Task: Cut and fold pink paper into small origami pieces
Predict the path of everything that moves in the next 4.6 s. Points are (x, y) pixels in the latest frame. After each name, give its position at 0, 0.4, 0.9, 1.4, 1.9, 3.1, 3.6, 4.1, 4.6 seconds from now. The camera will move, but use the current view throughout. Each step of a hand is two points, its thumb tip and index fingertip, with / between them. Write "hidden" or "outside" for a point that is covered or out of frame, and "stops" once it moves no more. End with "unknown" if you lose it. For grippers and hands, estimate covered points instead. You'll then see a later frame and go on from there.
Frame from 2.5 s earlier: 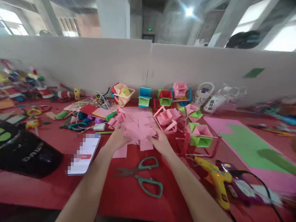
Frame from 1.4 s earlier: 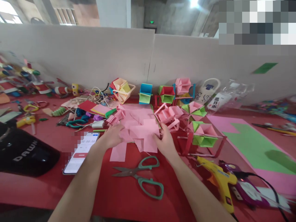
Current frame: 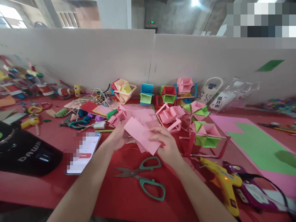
bunch of small pink paper rectangles: (142, 134) (141, 130) (147, 137) (150, 138) (149, 139) (147, 146) (148, 145) (143, 135) (132, 129)
left hand: (134, 123)/(136, 123) (137, 128)/(136, 125) (136, 122)/(136, 120) (150, 133)/(150, 128) (153, 136)/(155, 134) (157, 148)/(153, 152) (159, 147)/(155, 149) (149, 137)/(149, 140) (134, 131)/(133, 129)
right hand: (155, 142)/(149, 141) (158, 145)/(145, 139) (154, 132)/(153, 129) (153, 131)/(155, 126) (154, 132)/(155, 120) (156, 132)/(152, 126) (158, 132)/(153, 125) (156, 131)/(151, 125) (137, 146)/(145, 143)

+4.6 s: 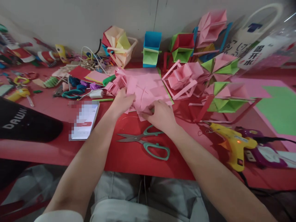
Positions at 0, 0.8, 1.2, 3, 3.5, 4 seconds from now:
bunch of small pink paper rectangles: (134, 96) (152, 85) (148, 88) (143, 92) (142, 91) (152, 107)
left hand: (137, 98)/(136, 95) (136, 94)/(134, 91) (141, 82)/(143, 83) (152, 98)/(150, 96) (151, 96)/(150, 96) (164, 113)/(163, 114)
right hand: (141, 113)/(150, 111) (161, 95)/(162, 95) (154, 97)/(156, 102) unknown

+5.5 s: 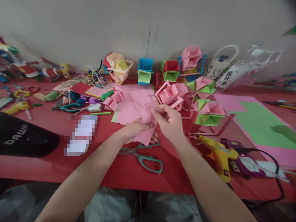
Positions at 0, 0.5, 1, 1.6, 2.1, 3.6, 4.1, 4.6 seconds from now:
bunch of small pink paper rectangles: (148, 123) (139, 119) (132, 119) (146, 110) (144, 112) hidden (99, 118) (99, 118)
thin pink paper trimmings: (136, 104) (136, 104) (136, 104) (136, 104) (136, 104) (136, 104) (136, 104) (139, 108)
left hand: (156, 125)/(156, 130) (134, 101)/(147, 108) (137, 110)/(140, 108) (149, 114)/(147, 107) (143, 110)/(135, 117) (114, 109)/(119, 105) (131, 118)/(133, 113) (130, 118)/(134, 114)
right hand: (154, 111)/(153, 110) (146, 121)/(139, 119) (139, 129)/(133, 127) (153, 111)/(152, 112) (149, 112)/(149, 114) (152, 112)/(150, 115) (143, 117)/(143, 110) (140, 107)/(141, 106)

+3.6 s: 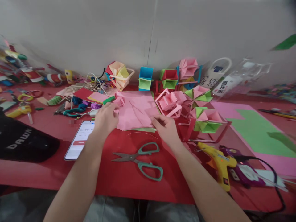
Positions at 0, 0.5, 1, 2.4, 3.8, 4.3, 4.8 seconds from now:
large pink paper sheet: (137, 110) (137, 110) (137, 110) (137, 110) (137, 107) (146, 114) (169, 91)
left hand: (115, 114)/(120, 110) (131, 124)/(133, 118) (130, 124)/(133, 119) (133, 126)/(134, 119) (126, 120)/(127, 112) unknown
right hand: (151, 119)/(150, 120) (143, 123)/(143, 116) (140, 112)/(141, 112) (246, 127)/(249, 128) (153, 120)/(150, 120) (173, 113)/(173, 110) (212, 102)/(216, 102)

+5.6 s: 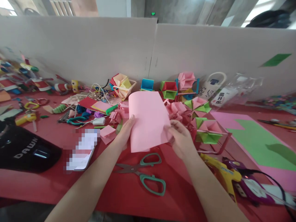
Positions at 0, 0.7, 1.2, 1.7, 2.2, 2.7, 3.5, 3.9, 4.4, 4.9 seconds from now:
large pink paper sheet: (148, 121) (144, 131) (144, 135) (143, 137) (144, 135) (147, 141) (146, 141) (147, 140) (149, 142) (154, 139)
left hand: (135, 115)/(142, 119) (144, 125)/(140, 122) (144, 127)/(139, 121) (144, 127)/(140, 121) (144, 128)/(141, 120) (147, 132)/(142, 120) (147, 133)/(142, 120) (147, 133)/(143, 121) (140, 123)/(140, 125) (134, 116)/(134, 120)
right hand: (166, 125)/(169, 124) (156, 129)/(159, 127) (160, 126)/(158, 130) (158, 127)/(154, 124) (163, 124)/(160, 127) (168, 123)/(166, 127) (168, 124)/(165, 125) (169, 123)/(165, 126) (169, 123)/(166, 125) (173, 121)/(170, 125)

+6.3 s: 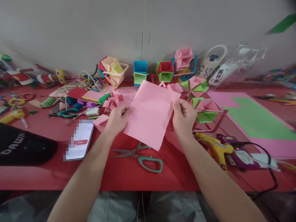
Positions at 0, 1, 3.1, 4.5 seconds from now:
large pink paper sheet: (152, 115) (144, 122) (138, 131) (143, 120)
right hand: (176, 100)/(173, 107) (167, 104)/(164, 107) (156, 109)/(156, 116) (166, 104)/(163, 108)

